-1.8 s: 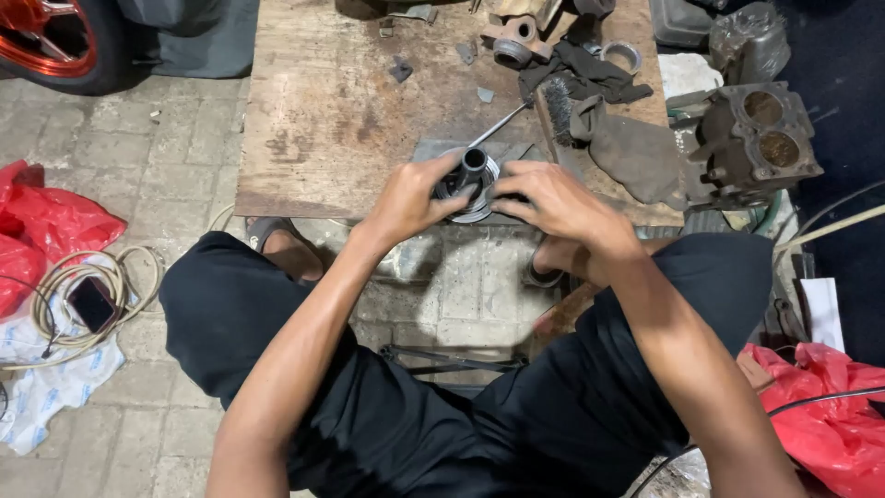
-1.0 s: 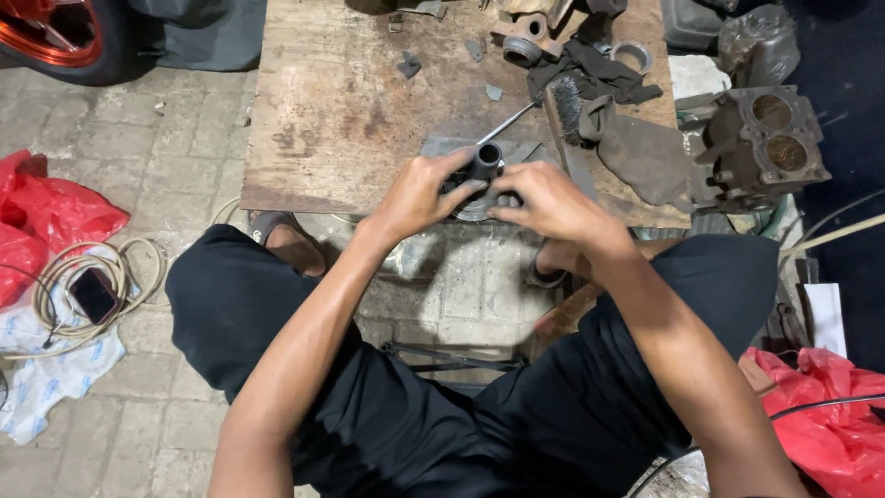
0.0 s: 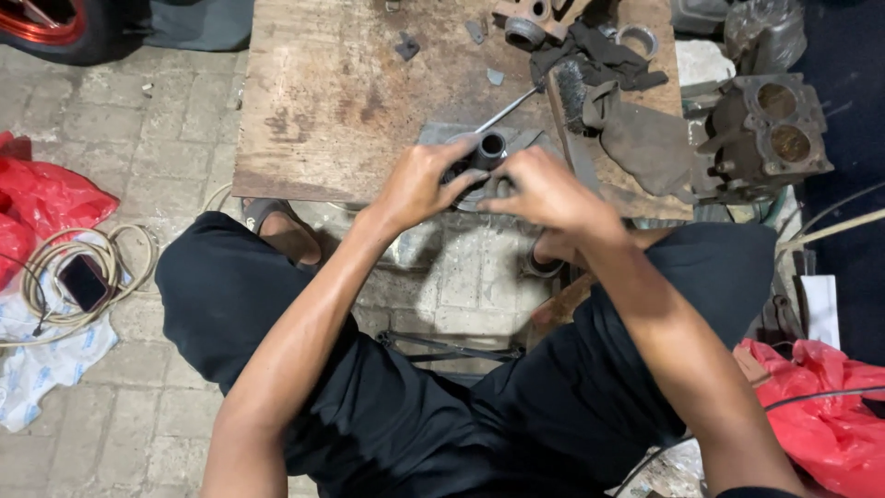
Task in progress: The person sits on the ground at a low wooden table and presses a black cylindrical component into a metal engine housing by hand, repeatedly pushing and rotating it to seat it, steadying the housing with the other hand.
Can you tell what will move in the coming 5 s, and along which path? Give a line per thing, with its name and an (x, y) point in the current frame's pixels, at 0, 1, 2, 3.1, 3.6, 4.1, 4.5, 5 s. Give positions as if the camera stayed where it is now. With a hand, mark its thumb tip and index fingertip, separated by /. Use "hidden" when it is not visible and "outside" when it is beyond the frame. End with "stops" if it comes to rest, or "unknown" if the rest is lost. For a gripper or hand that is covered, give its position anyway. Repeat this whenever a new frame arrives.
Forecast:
right hand: (485, 209)/(490, 195) (492, 209)/(506, 192) (499, 198)/(510, 187) (489, 209)/(511, 192) (500, 197)/(518, 189) (494, 202)/(507, 186) (499, 199)/(509, 187) (485, 206)/(501, 187)

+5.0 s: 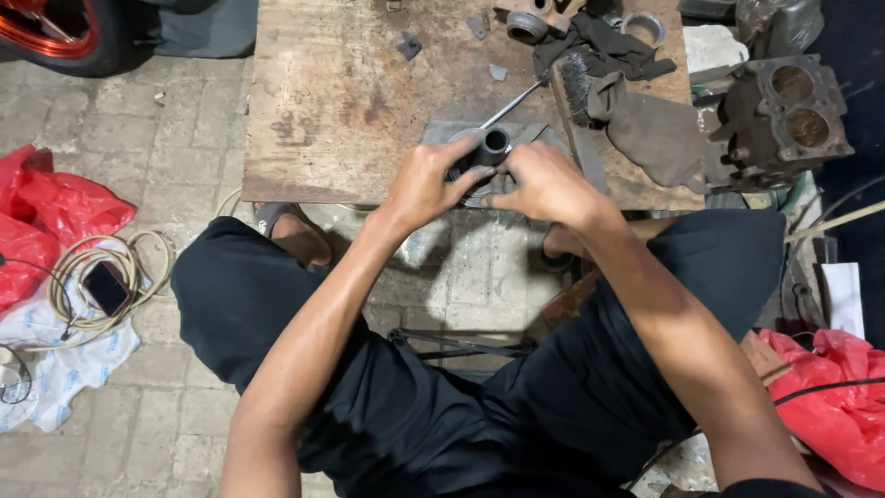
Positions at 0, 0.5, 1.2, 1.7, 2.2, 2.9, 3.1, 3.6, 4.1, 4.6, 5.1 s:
small grey sandpaper piece: hidden hidden hidden hidden (519, 177) (512, 180) (522, 169) (530, 187) (514, 164) (506, 181) (494, 190)
left hand: (483, 174)/(492, 136) (486, 176)/(494, 140) (485, 174)/(490, 141) (484, 176)/(493, 138) (485, 173)/(490, 137) (483, 176)/(490, 138) (482, 178)/(491, 141) (472, 182)/(480, 159) (475, 179)/(481, 150) stops
right hand: (487, 206)/(503, 187) (501, 202)/(513, 197) (491, 206)/(507, 201) (504, 199)/(518, 197) (521, 192)/(535, 183) (515, 193)/(521, 188) (536, 171)/(546, 166) (533, 198)/(540, 187) (521, 173)/(519, 164) (510, 191)/(515, 183) (495, 202)/(500, 194)

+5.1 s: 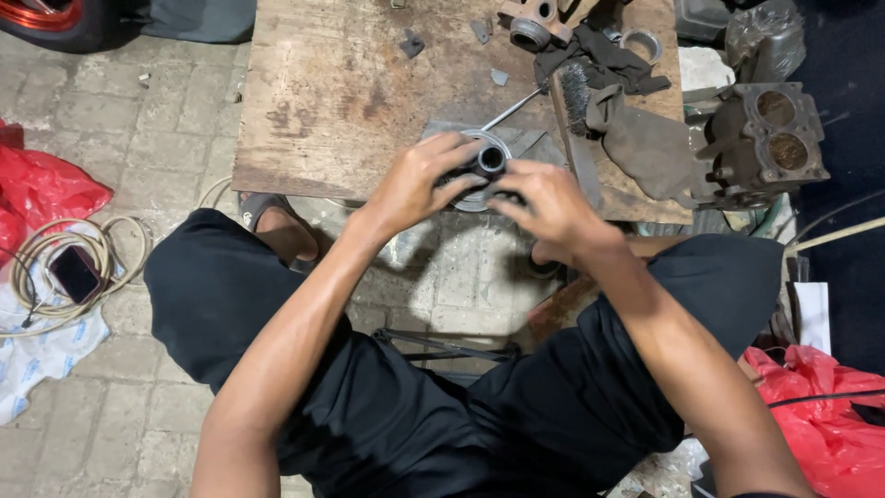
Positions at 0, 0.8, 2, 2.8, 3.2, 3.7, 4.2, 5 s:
right hand: (491, 205)/(497, 198) (491, 212)/(498, 202) (491, 204)/(513, 210) (489, 206)/(503, 212) (488, 203)/(506, 208) (492, 201)/(508, 207) (463, 207)/(480, 204) (464, 205)/(475, 195)

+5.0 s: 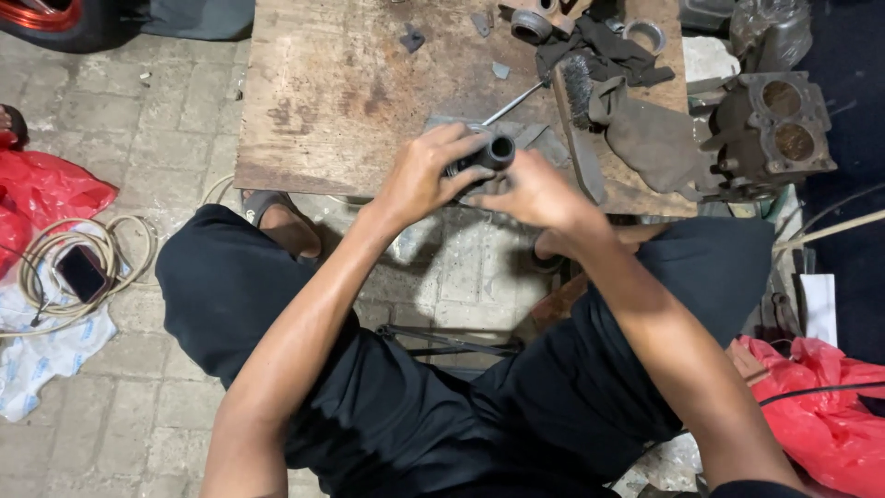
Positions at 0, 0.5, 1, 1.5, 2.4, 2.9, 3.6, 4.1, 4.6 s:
right hand: (469, 200)/(481, 190) (463, 205)/(485, 201) (476, 204)/(492, 204) (495, 205)/(510, 206) (512, 201)/(523, 195) (505, 197)/(516, 194) (499, 200)/(511, 195) (506, 197)/(519, 195) (484, 208)/(497, 189)

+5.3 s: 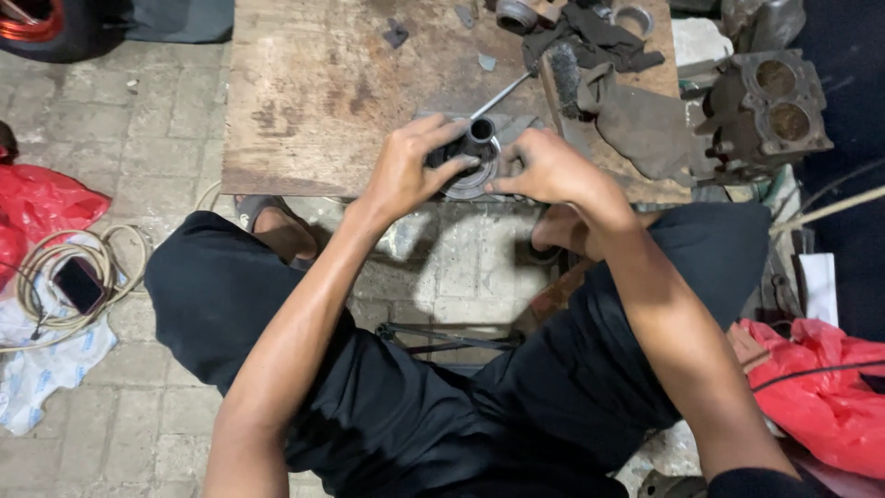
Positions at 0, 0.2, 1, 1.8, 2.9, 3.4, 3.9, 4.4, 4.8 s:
small grey sandpaper piece: (495, 176) hidden hidden hidden (522, 170) (499, 178) (495, 182) (505, 153) (498, 165)
right hand: (495, 188)/(510, 187) (466, 200)/(478, 192) (451, 197)/(473, 197) (454, 191)/(473, 194) (531, 162)/(535, 167) (500, 180)/(508, 184) (499, 190)/(494, 177) (514, 158)/(506, 146) (502, 171)/(504, 164)

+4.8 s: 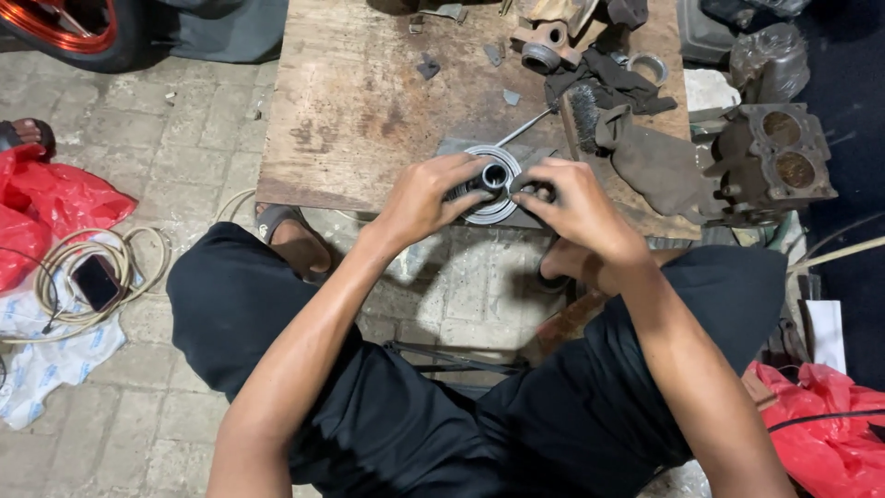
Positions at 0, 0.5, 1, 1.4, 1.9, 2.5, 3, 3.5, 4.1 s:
right hand: (520, 197)/(522, 190) (521, 201)/(521, 194) (517, 209)/(525, 198) (522, 205)/(526, 195) (504, 211)/(507, 199) (511, 209)/(512, 194) (519, 203)/(528, 189) (517, 208)/(537, 200) (500, 214)/(519, 204)

